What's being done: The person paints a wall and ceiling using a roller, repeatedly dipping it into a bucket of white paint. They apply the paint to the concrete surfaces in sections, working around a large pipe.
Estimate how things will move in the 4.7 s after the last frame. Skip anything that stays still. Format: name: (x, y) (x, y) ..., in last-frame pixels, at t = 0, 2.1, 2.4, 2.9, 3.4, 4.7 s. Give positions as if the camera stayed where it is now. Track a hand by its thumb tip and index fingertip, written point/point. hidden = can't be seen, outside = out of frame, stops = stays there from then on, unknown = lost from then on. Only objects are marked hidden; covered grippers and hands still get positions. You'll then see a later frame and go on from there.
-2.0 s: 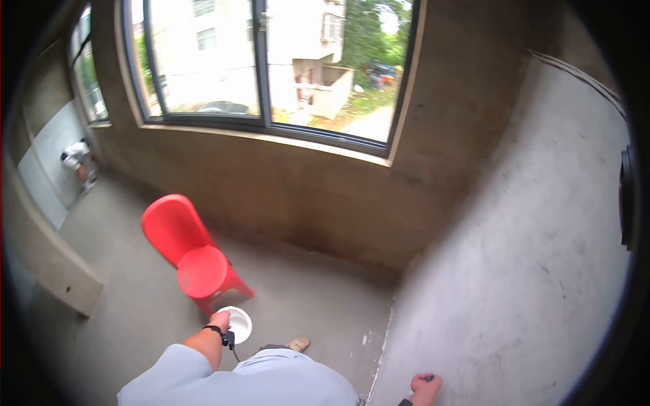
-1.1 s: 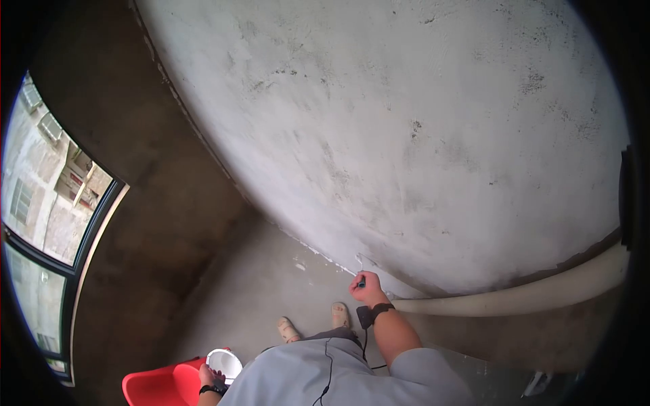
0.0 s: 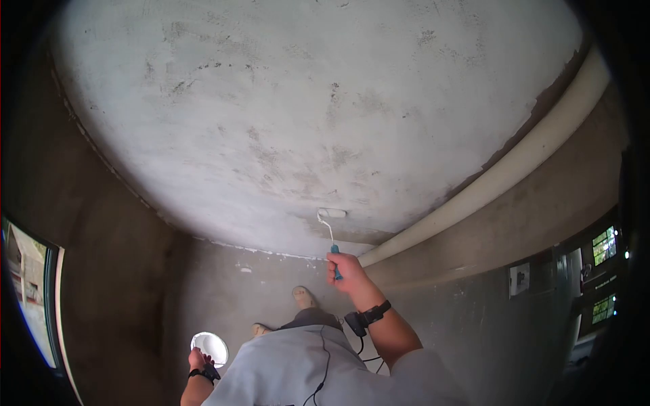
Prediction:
white paint bucket: (210, 349) (177, 273) (173, 290) (176, 302) (174, 285) (170, 328)
small paint roller with blue handle: (330, 233) (283, 247) (288, 238) (291, 234) (310, 230) (291, 233)
left hand: (201, 349)/(202, 352) (169, 270)/(170, 274) (161, 285)/(161, 287) (162, 296)/(162, 298) (167, 280)/(169, 284) (156, 324)/(161, 327)
right hand: (331, 256)/(335, 261) (292, 277)/(294, 274) (298, 266)/(301, 262) (299, 257)/(305, 257) (309, 266)/(318, 260) (298, 243)/(299, 245)

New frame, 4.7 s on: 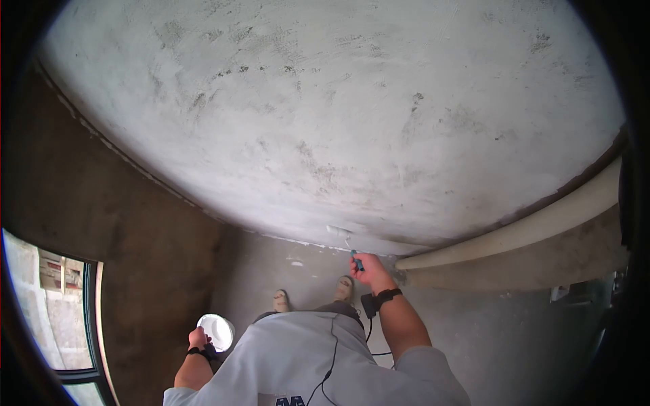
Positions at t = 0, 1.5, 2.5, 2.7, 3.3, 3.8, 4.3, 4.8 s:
white paint bucket: (216, 332) (232, 286) (227, 338) (227, 331) (226, 282) (230, 290) (222, 319) (221, 310)
small paint roller with blue handle: (349, 245) (393, 250) (367, 240) (372, 242) (412, 261) (419, 249) (407, 248) (403, 249)
left hand: (202, 329)/(206, 331) (222, 283)/(224, 286) (209, 332)/(213, 334) (211, 326)/(214, 328) (218, 278)/(219, 283) (217, 285)/(219, 291) (202, 312)/(206, 317) (202, 299)/(205, 304)
right hand: (357, 256)/(357, 258) (390, 282)/(391, 290) (370, 250)/(371, 253) (376, 261)/(376, 265) (404, 286)/(400, 294) (415, 269)/(414, 277) (404, 256)/(408, 258) (399, 262)/(401, 265)

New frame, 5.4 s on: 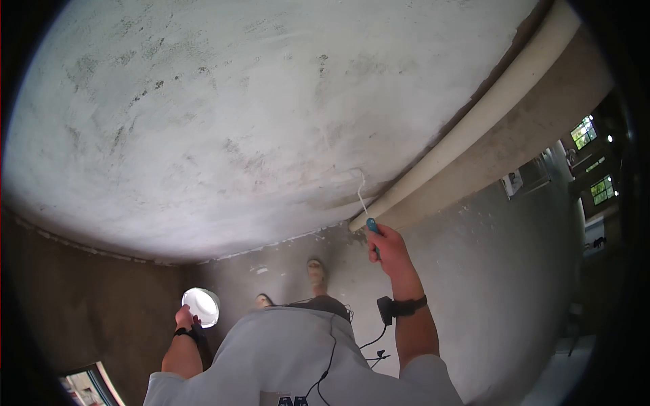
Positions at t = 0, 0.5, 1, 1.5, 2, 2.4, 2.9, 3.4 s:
white paint bucket: (201, 307) (204, 310) (214, 330) (214, 315) (213, 314) (213, 329) (220, 356) (222, 354)
small paint roller with blue handle: (362, 199) (364, 192) (363, 193) (357, 193) (330, 214) (315, 202) (244, 177) (278, 183)
left hand: (188, 306)/(189, 308) (192, 309)/(195, 311) (194, 323)/(199, 325) (197, 316)/(203, 319) (196, 313)/(202, 317) (197, 330)/(204, 332) (200, 357)/(210, 357) (202, 354)/(211, 355)
right hand: (373, 233)/(370, 233) (384, 234)/(377, 229) (377, 235)/(370, 234) (363, 234)/(360, 233) (352, 246)/(353, 245) (335, 237)/(336, 238) (274, 219)/(274, 216) (306, 216)/(307, 212)

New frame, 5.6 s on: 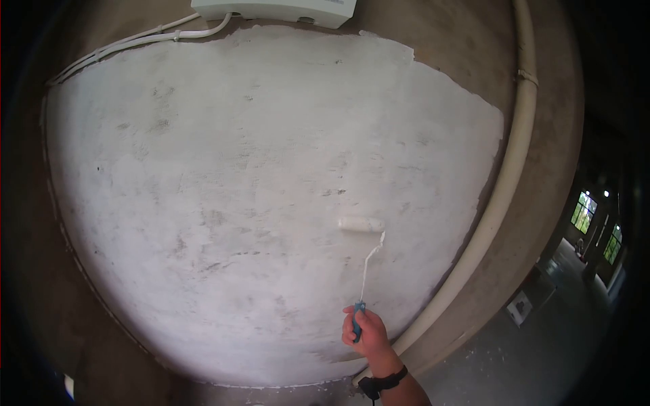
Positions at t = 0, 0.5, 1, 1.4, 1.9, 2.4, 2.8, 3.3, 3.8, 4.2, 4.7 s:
small paint roller with blue handle: hidden hidden (367, 242) (355, 294) (355, 342) (385, 389) (381, 367) (386, 348) (359, 354) (319, 362) (294, 365)

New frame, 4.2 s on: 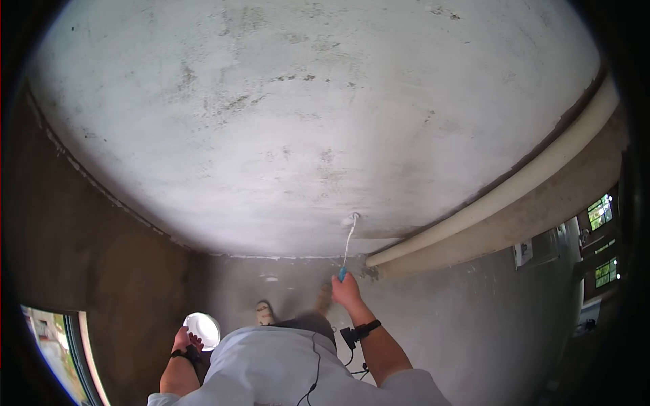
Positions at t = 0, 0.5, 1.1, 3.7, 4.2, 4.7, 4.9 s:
white paint bucket: (203, 331) (192, 339) (217, 325) hidden hidden (251, 253) (247, 259)
small paint roller with blue handle: (348, 242) (320, 242) (355, 242) hidden hidden (434, 234) (433, 238)
left hand: (189, 328)/(192, 333) (181, 334)/(185, 339) (203, 319)/(207, 324) unknown
right hand: (336, 277)/(340, 282) (321, 281)/(328, 281) (363, 274)/(369, 274) unknown

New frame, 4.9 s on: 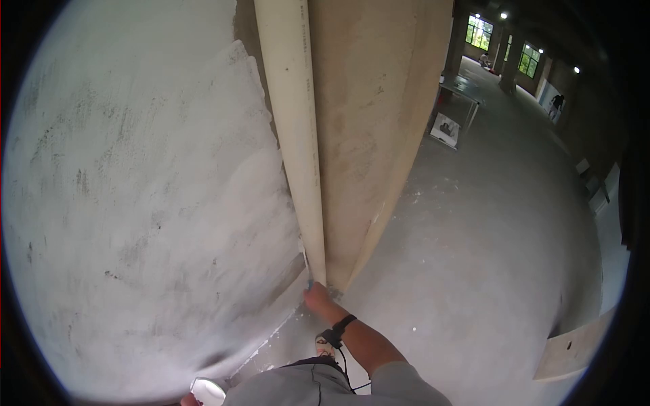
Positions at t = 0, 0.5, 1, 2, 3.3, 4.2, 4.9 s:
white paint bucket: (209, 392) (212, 403) outside outside outside outside outside
small paint roller with blue handle: (307, 266) (282, 288) (246, 329) (247, 330) (289, 288) (217, 359) (261, 319)
left hand: (201, 397)/(199, 398) (197, 403)/(202, 405) outside outside outside outside outside
right hand: (307, 290)/(315, 289) (291, 321)/(296, 318) (259, 360)/(267, 357) (271, 354)/(278, 351) (310, 313)/(314, 311) (245, 370)/(249, 366) (286, 338)/(293, 333)

